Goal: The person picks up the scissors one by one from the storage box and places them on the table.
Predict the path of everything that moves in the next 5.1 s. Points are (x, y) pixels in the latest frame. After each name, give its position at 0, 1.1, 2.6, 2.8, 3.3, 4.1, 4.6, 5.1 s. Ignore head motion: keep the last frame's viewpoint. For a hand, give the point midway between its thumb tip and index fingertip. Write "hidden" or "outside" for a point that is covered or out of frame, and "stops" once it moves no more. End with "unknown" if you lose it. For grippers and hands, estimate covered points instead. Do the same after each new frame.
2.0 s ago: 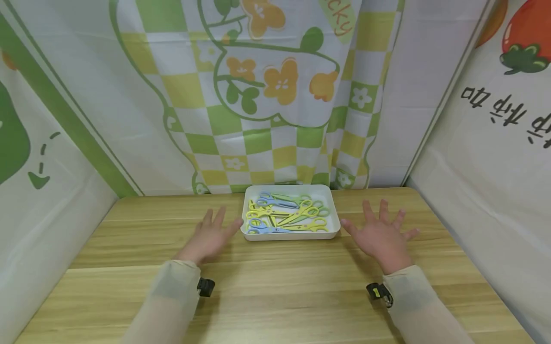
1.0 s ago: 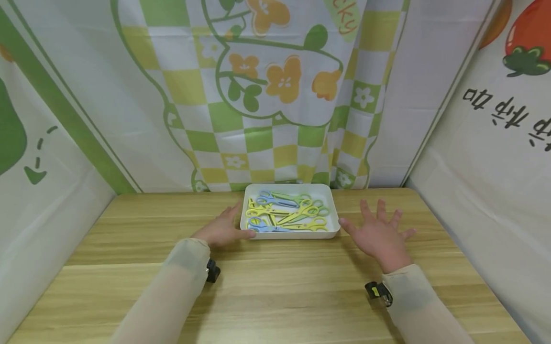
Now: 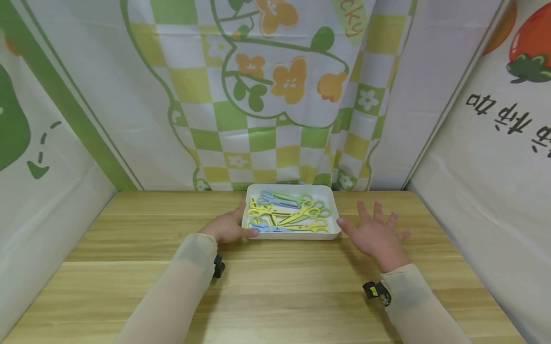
right hand: (340, 209) (319, 195) (318, 204) (317, 201) (317, 205) (320, 209) (318, 213) (321, 216)

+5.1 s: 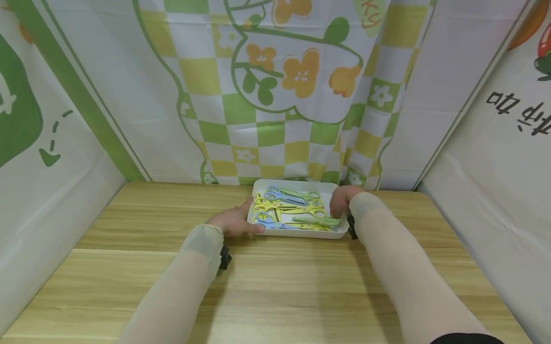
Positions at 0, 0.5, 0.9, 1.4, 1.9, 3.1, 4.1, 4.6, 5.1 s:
green scissors: (320, 222) (327, 212) (336, 207) (342, 205) (368, 218) (427, 243) hidden hidden (414, 266)
right hand: (328, 215) (329, 213) (335, 214) (338, 215) (363, 229) (424, 250) unknown

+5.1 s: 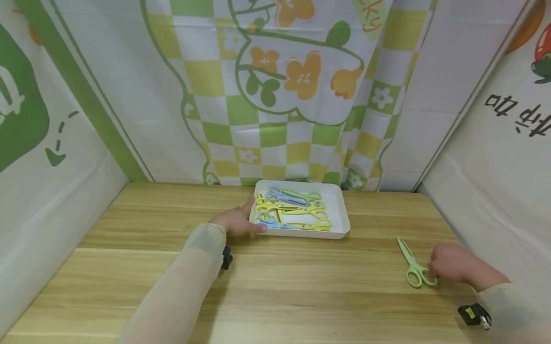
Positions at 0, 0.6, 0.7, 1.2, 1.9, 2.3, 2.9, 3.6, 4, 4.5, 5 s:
right hand: (425, 267) (423, 264) (423, 264) (418, 255) (375, 214) (342, 204) (327, 209) (324, 215) (322, 218) (324, 220) (326, 220)

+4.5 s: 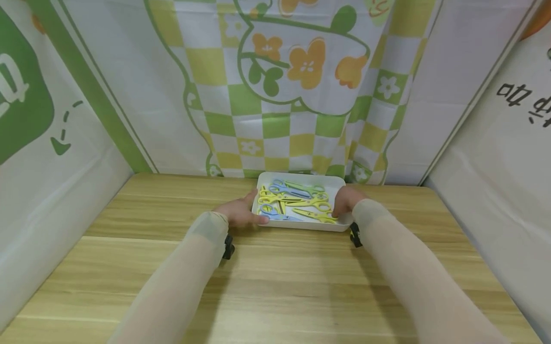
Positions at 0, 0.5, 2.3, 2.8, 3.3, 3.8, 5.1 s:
yellow scissors: (319, 217) (319, 216) (331, 211) (333, 209) (345, 201) (364, 189) (388, 228)
right hand: (327, 213) (329, 213) (339, 213) (339, 212) (347, 211) (364, 206) (402, 233)

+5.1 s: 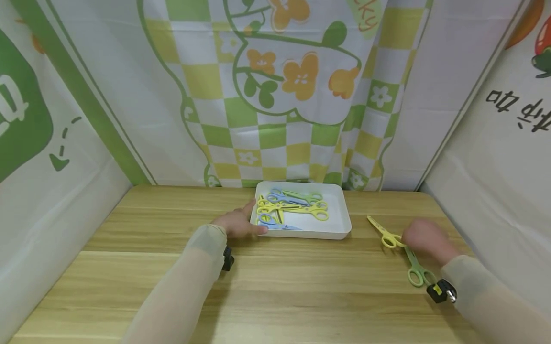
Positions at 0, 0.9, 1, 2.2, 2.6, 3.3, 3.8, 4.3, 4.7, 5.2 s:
yellow scissors: (386, 234) hidden hidden (385, 261) (386, 261) (384, 268) stops

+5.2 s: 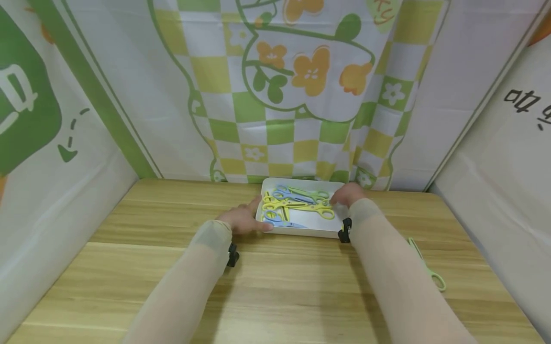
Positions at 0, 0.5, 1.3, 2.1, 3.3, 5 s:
yellow scissors: (313, 208) (315, 217) (318, 218) (326, 218) (331, 215) (373, 183)
right hand: (327, 201) (326, 207) (328, 212) (335, 214) (339, 213) (371, 201)

